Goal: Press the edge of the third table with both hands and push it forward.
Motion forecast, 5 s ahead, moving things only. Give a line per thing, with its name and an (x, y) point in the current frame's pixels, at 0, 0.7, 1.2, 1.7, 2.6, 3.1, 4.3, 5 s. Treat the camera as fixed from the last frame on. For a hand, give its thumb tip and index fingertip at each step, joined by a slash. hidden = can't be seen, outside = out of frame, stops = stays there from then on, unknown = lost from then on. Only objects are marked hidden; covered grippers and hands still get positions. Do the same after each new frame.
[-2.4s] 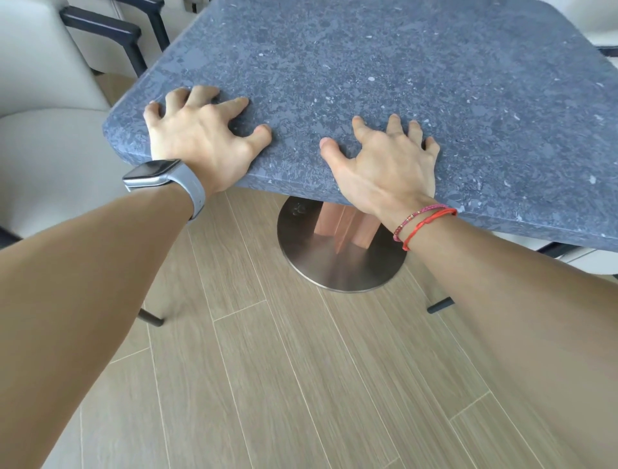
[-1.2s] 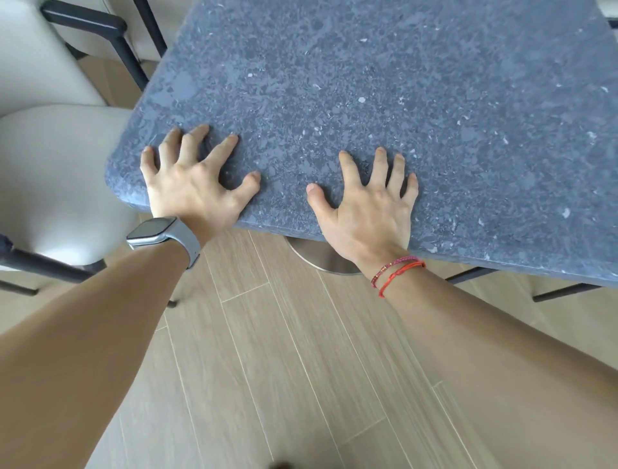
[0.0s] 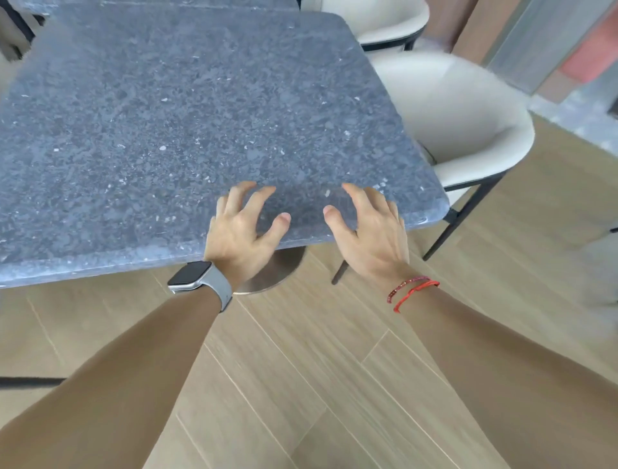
square gray stone-top pedestal table: (203, 102) (245, 128) (234, 131) (237, 135) (239, 134) (242, 138) (242, 138) (239, 124)
left hand: (284, 212)/(272, 192) (310, 208)/(283, 183) (307, 207)/(283, 182) (307, 204)/(285, 180) (307, 204)/(285, 179) (308, 204)/(285, 182) (308, 204)/(286, 182) (260, 226)/(241, 207)
right hand: (328, 206)/(344, 182) (325, 205)/(335, 180) (330, 201)/(337, 182) (334, 201)/(337, 183) (333, 202)/(336, 184) (333, 201)/(336, 183) (333, 202)/(336, 184) (289, 227)/(299, 195)

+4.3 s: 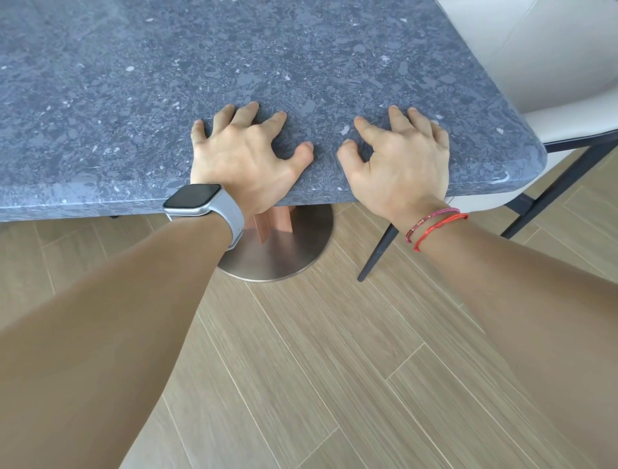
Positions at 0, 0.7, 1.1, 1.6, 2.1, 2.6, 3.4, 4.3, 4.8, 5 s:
square gray stone-top pedestal table: (217, 39) (223, 34) (240, 39) (234, 35) (225, 40) (226, 41) (225, 43) (230, 48) (229, 62) (230, 68)
left hand: (309, 142)/(283, 116) (220, 160)/(210, 143) (136, 156)/(123, 132) (149, 152)/(131, 123) (144, 152)/(132, 128) (145, 153)/(132, 126) (144, 153)/(131, 127) (139, 151)/(127, 127) (143, 154)/(122, 128) (144, 156)/(122, 130)
right hand: (350, 142)/(358, 121) (271, 169)/(298, 131) (158, 165)/(198, 121) (162, 153)/(200, 97) (183, 154)/(213, 125) stops

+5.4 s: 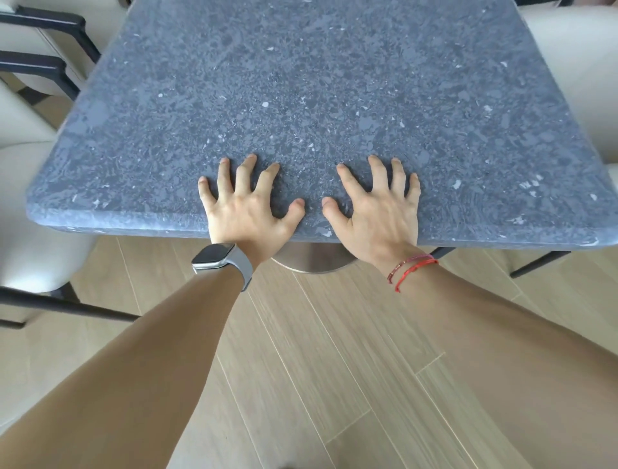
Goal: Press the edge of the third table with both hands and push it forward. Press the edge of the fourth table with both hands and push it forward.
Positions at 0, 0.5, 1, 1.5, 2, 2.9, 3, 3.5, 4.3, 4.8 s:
square gray stone-top pedestal table: (319, 77) (478, 15) stops
left hand: (300, 201)/(272, 168) (294, 173)/(300, 134) unknown
right hand: (327, 198)/(343, 170) (418, 213)/(416, 183) unknown

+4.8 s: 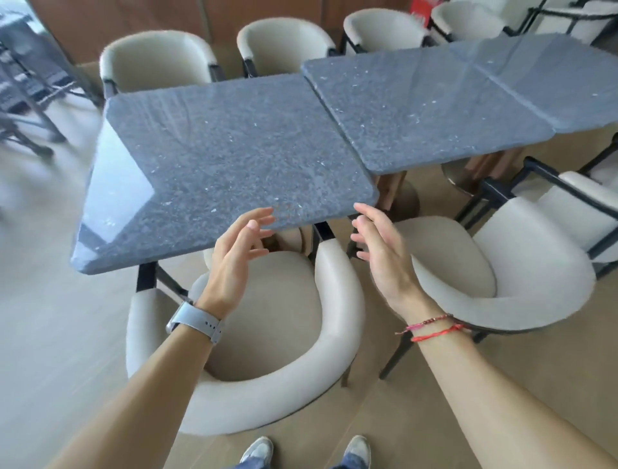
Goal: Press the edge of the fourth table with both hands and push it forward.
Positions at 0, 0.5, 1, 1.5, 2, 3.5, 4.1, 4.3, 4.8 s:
square gray stone-top pedestal table: (222, 155) (222, 155) (222, 155) (216, 162) (218, 164) (229, 177) (229, 175) (228, 173) (225, 168)
left hand: (255, 217)/(276, 208) (217, 221)/(233, 211) (213, 220)/(215, 215) (238, 216)/(225, 204) (237, 220)/(225, 206) (238, 220)/(228, 209) (239, 218)/(227, 204) (238, 215)/(228, 202) (237, 210)/(226, 195)
right hand: (360, 217)/(351, 203) (306, 218)/(299, 207) (262, 213)/(267, 206) (254, 213)/(263, 196) (252, 215)/(262, 197) (253, 214)/(261, 201) (253, 212)/(261, 199) (252, 210)/(260, 197) (250, 205)/(258, 192)

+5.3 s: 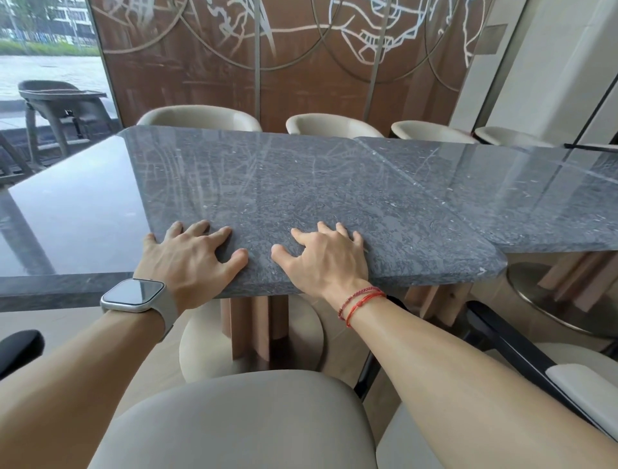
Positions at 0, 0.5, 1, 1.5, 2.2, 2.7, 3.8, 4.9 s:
left hand: (245, 247)/(233, 231) (246, 248)/(233, 230) (250, 262)/(227, 236) (257, 257)/(236, 233) (255, 248)/(228, 239) (253, 241)/(229, 236) (253, 236)/(228, 239) (252, 224)/(227, 237)
right hand: (275, 246)/(293, 231) (276, 244)/(292, 230) (273, 253)/(295, 229) (279, 250)/(296, 230) (286, 243)/(295, 233) (285, 240)/(296, 231) (282, 232)/(295, 230) (281, 217)/(292, 219)

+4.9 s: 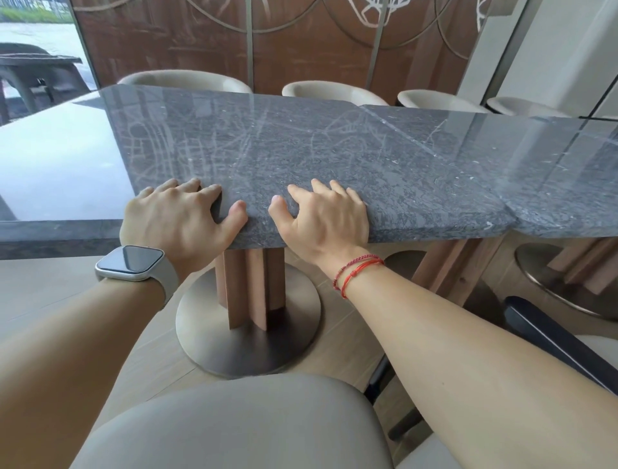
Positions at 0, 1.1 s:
square gray stone-top pedestal table: (232, 148) (225, 102)
left hand: (241, 204)/(210, 221) (241, 210)/(219, 194)

